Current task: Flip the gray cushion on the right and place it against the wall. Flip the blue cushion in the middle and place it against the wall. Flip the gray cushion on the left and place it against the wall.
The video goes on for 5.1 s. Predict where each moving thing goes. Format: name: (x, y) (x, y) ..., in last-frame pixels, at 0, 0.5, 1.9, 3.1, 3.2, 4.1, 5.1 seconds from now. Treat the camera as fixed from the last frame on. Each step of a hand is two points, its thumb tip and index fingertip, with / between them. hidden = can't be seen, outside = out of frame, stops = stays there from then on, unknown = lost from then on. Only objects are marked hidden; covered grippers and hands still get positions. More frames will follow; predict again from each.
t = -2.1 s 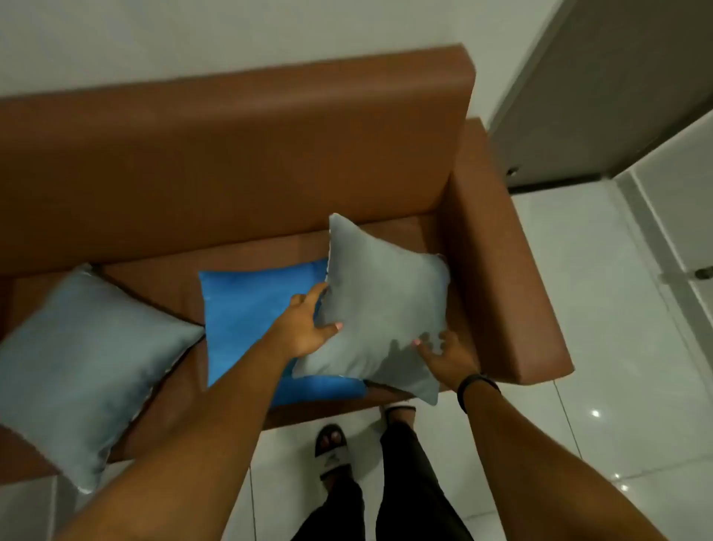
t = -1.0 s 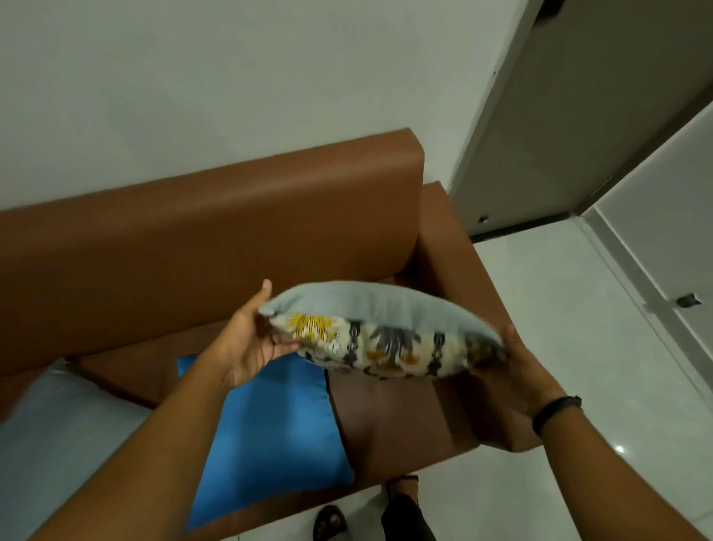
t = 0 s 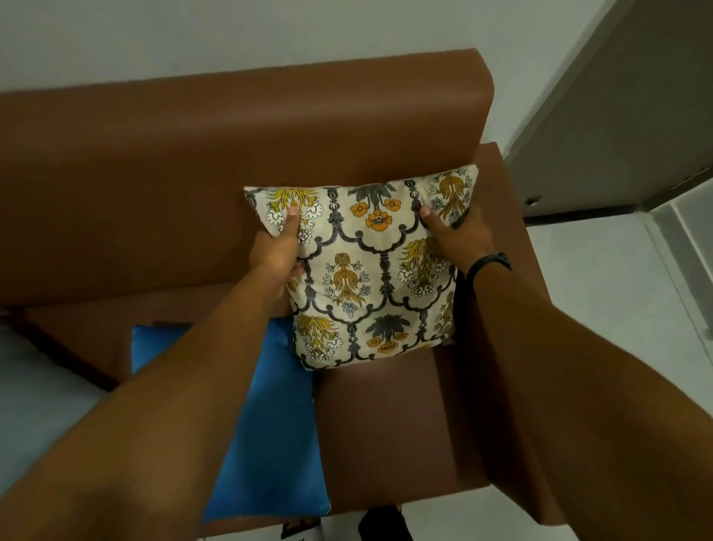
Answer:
gray-backed floral cushion: (369, 270) (372, 261) (256, 348) stops
blue cushion with fan pattern: (258, 418) (258, 418) (209, 406) (181, 290) (164, 293) (172, 291) (135, 289)
gray-backed floral cushion: (39, 402) (39, 402) (39, 402) (39, 402) (39, 402) (39, 402) (82, 412)
left hand: (292, 206)/(283, 239) (353, 330)/(365, 247) (74, 422)/(74, 415) (65, 271)/(61, 280) (63, 284)/(13, 273) (89, 342)/(59, 273) outside
right hand: (424, 207)/(456, 212) (384, 312)/(412, 240) (213, 407)/(259, 392) (175, 271)/(253, 252) (154, 295)/(214, 252) (180, 327)/(200, 254) outside/(56, 386)

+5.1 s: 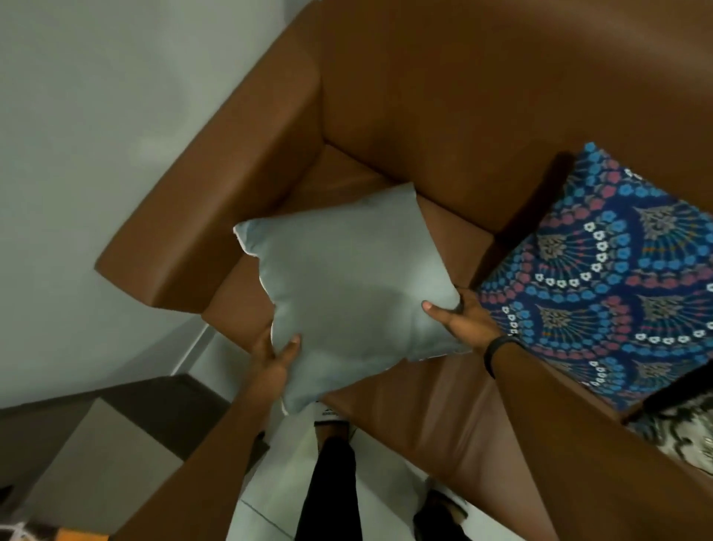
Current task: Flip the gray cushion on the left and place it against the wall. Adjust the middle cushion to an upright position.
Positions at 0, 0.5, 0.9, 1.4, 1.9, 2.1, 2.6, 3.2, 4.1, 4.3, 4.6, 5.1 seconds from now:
gray-backed floral cushion: (351, 290) (367, 212) (394, 180) (407, 167) (413, 172) (410, 169) (422, 182) (318, 158) (326, 160) (321, 158) (305, 160) (305, 160)
left hand: (297, 331)/(289, 326) (217, 66)/(271, 141) (364, 43)/(336, 87) (386, 193)/(387, 117) (346, 209)/(375, 118) (361, 210)/(387, 125) (375, 165)/(332, 91) (306, 182)/(233, 190) (301, 182)/(243, 172) (291, 183)/(247, 179) (378, 262)/(354, 246) (611, 290)/(543, 215)
right hand: (421, 303)/(439, 289) (501, 211)/(481, 227) (476, 152)/(484, 173) (387, 188)/(435, 142) (394, 222)/(461, 152) (396, 223)/(442, 154) (436, 201)/(494, 181) (351, 119)/(374, 29) (340, 159)/(345, 96) (354, 168)/(357, 97) (525, 289)/(551, 283) (683, 332)/outside

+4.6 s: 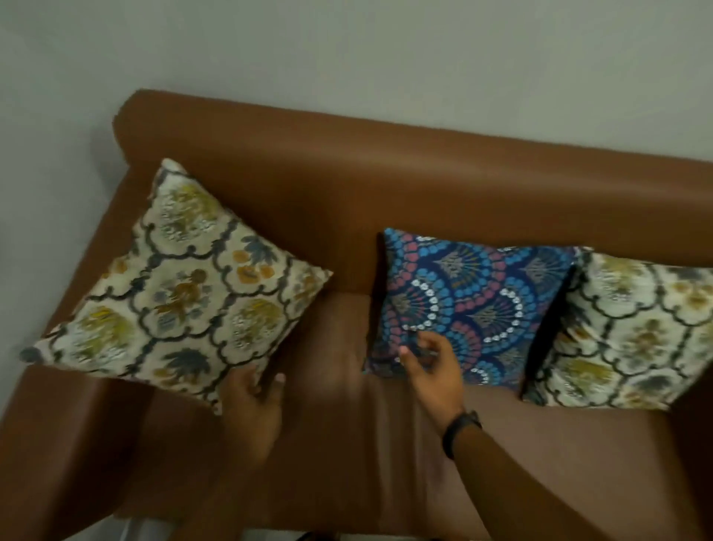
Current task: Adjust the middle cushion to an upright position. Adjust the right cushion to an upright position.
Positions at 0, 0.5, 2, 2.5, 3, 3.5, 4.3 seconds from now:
gray-backed floral cushion: (629, 332) (629, 332) (629, 332) (626, 326) (622, 320) (685, 294) (656, 307)
blue cushion with fan pattern: (468, 310) (469, 308) (422, 286) (399, 290) stops
left hand: (280, 381)/(254, 374) (458, 318)/(393, 277) (423, 349)/(364, 317) (637, 376)/(587, 340) (657, 364)/(586, 317) outside/(626, 307) (665, 350)/(606, 323)
right hand: (399, 351)/(415, 337) (512, 326)/(542, 296) (479, 327)/(514, 275) (710, 358)/outside outside outside outside

